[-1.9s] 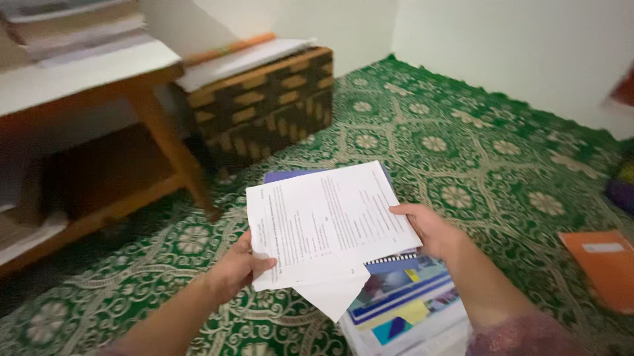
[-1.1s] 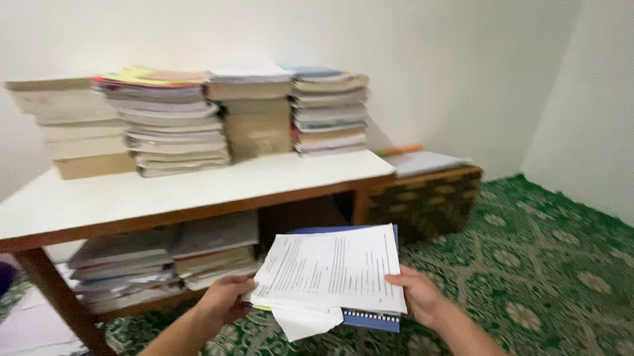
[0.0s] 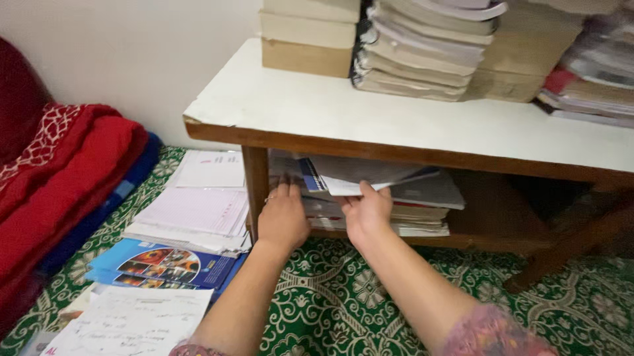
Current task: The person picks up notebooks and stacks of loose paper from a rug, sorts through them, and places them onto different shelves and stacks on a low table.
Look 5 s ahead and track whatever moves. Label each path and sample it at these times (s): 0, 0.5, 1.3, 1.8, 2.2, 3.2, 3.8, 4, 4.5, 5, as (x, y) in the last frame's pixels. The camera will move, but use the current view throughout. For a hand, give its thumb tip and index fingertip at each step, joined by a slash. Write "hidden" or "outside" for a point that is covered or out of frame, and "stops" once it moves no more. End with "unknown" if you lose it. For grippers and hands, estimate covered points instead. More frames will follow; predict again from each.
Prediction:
printed sheets with blue spiral notebook: (362, 173) (320, 171) (308, 171) (307, 168) (315, 165) (315, 165) hidden hidden hidden hidden
left hand: (299, 215)/(293, 183) (287, 199)/(285, 188) (298, 182)/(284, 177) (304, 183)/(286, 173) (299, 209)/(290, 196) (558, 291)/(544, 240) outside outside outside outside
right hand: (364, 181)/(368, 174) (320, 171)/(315, 172) (337, 188)/(347, 175) (344, 186)/(341, 173) (373, 205)/(385, 194) outside outside outside outside outside

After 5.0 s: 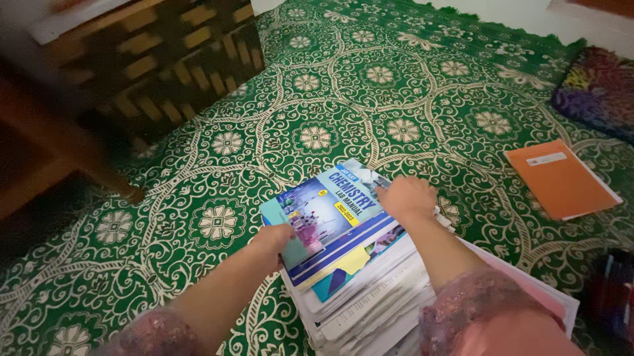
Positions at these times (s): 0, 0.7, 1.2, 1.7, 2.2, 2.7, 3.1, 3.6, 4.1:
chemistry lab manual: (325, 211) (319, 211) (313, 206) (284, 192) (317, 217) (317, 212) (305, 197) (194, 176) outside
blue booklets with round photo collage: (340, 248) (329, 250) (321, 245) (284, 245) (322, 258) (327, 254) (315, 240) stops
left hand: (295, 233)/(291, 235) (282, 245)/(280, 248) (265, 238)/(270, 239) (216, 237)/(215, 221) (259, 253)/(263, 252) (266, 256)/(262, 246) (258, 254)/(245, 233) (100, 243)/(98, 211) outside
right hand: (376, 191)/(400, 192) (365, 198)/(384, 199) (360, 195)/(366, 188) (334, 185)/(327, 189) (364, 199)/(365, 187) (369, 198)/(374, 193) (367, 186)/(370, 181) (276, 166)/(270, 161) outside

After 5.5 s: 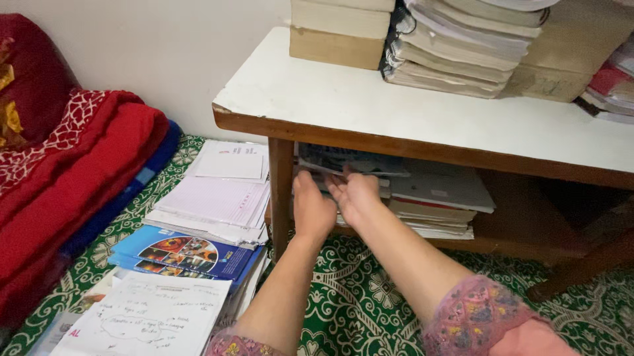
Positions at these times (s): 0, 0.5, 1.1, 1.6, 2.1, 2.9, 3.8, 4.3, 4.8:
chemistry lab manual: (352, 160) (336, 164) (339, 162) (353, 160) stops
left hand: (322, 197)/(313, 175) (323, 199)/(298, 164) (329, 196)/(301, 161) (380, 208)/(351, 155) (520, 234)/(532, 196) outside outside outside outside
right hand: (348, 173)/(346, 165) (350, 180)/(368, 154) (357, 184)/(352, 158) (389, 209)/(413, 184) (597, 284)/(617, 252) outside outside outside outside

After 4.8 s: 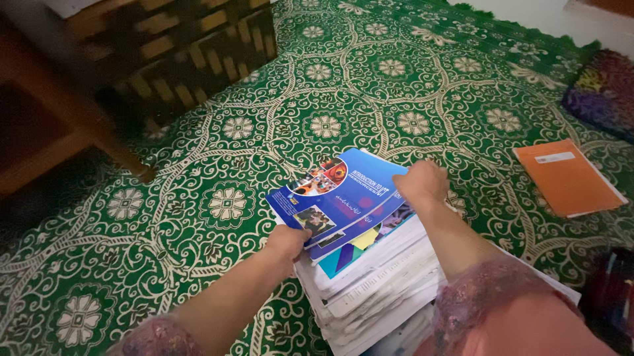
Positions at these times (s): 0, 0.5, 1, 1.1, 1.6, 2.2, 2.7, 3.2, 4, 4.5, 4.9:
blue booklets with round photo collage: (339, 202) (338, 202) (335, 204) (334, 204) (326, 194) (220, 153) outside outside outside outside outside
left hand: (310, 232)/(308, 240) (308, 233)/(306, 237) (300, 234)/(297, 235) (299, 234)/(293, 236) (292, 224)/(287, 209) (148, 188)/(158, 169) outside outside outside outside outside
right hand: (397, 179)/(411, 178) (400, 171)/(407, 166) (404, 174)/(408, 176) (400, 179)/(410, 180) (384, 184)/(402, 182) (312, 133)/(309, 146) (128, 165)/(134, 171) outside outside outside outside

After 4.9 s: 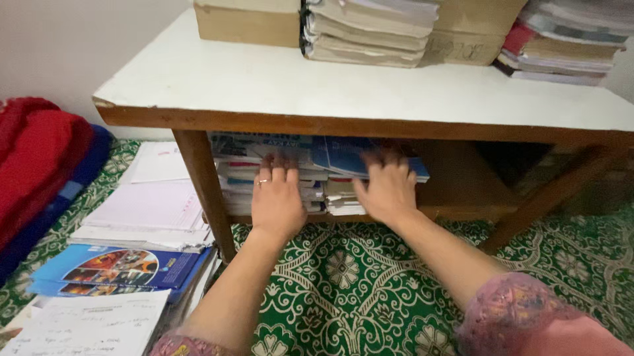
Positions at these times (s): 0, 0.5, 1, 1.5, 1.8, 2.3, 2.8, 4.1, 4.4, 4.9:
blue booklets with round photo collage: (367, 158) (368, 164) (367, 163) (370, 164) (370, 164) (382, 166) (369, 165) (358, 152) stops
left hand: (295, 197)/(289, 154) (287, 208)/(285, 163) (288, 211)/(291, 166) (287, 207)/(290, 165) (288, 205)/(291, 166) (296, 203)/(292, 172) (305, 201)/(295, 156) (517, 270)/(540, 235) outside outside
right hand: (363, 172)/(376, 160) (358, 183)/(345, 165) (348, 181)/(324, 155) (338, 186)/(319, 155) (333, 184)/(319, 154) (366, 187)/(350, 175) (397, 164)/(412, 146) outside outside outside

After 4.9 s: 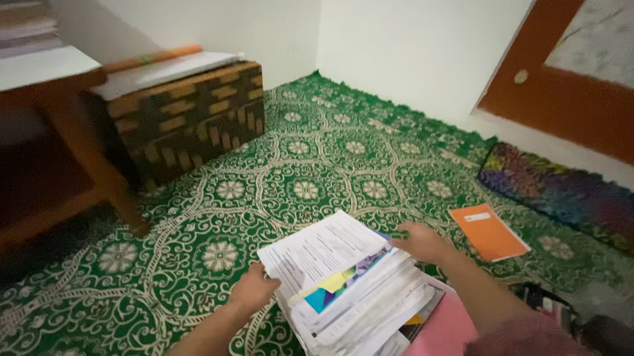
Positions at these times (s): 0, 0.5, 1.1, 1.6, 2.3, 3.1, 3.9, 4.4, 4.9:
printed book with torn yellow and teal cover: (325, 259) (319, 258) (317, 261) (320, 264) (319, 267) (296, 232) (153, 230) (51, 270) (1, 219)
left hand: (278, 281)/(263, 270) (294, 288)/(280, 292) (282, 297)/(282, 301) (286, 298)/(286, 300) (287, 303)/(288, 305) (260, 273)/(256, 247) outside/(5, 286) outside outside
right hand: (393, 245)/(400, 232) (375, 244)/(387, 242) (374, 248)/(386, 247) (376, 252)/(386, 250) (376, 254)/(388, 253) (365, 226)/(361, 227) (198, 219)/(190, 221) (33, 289)/(57, 274) outside

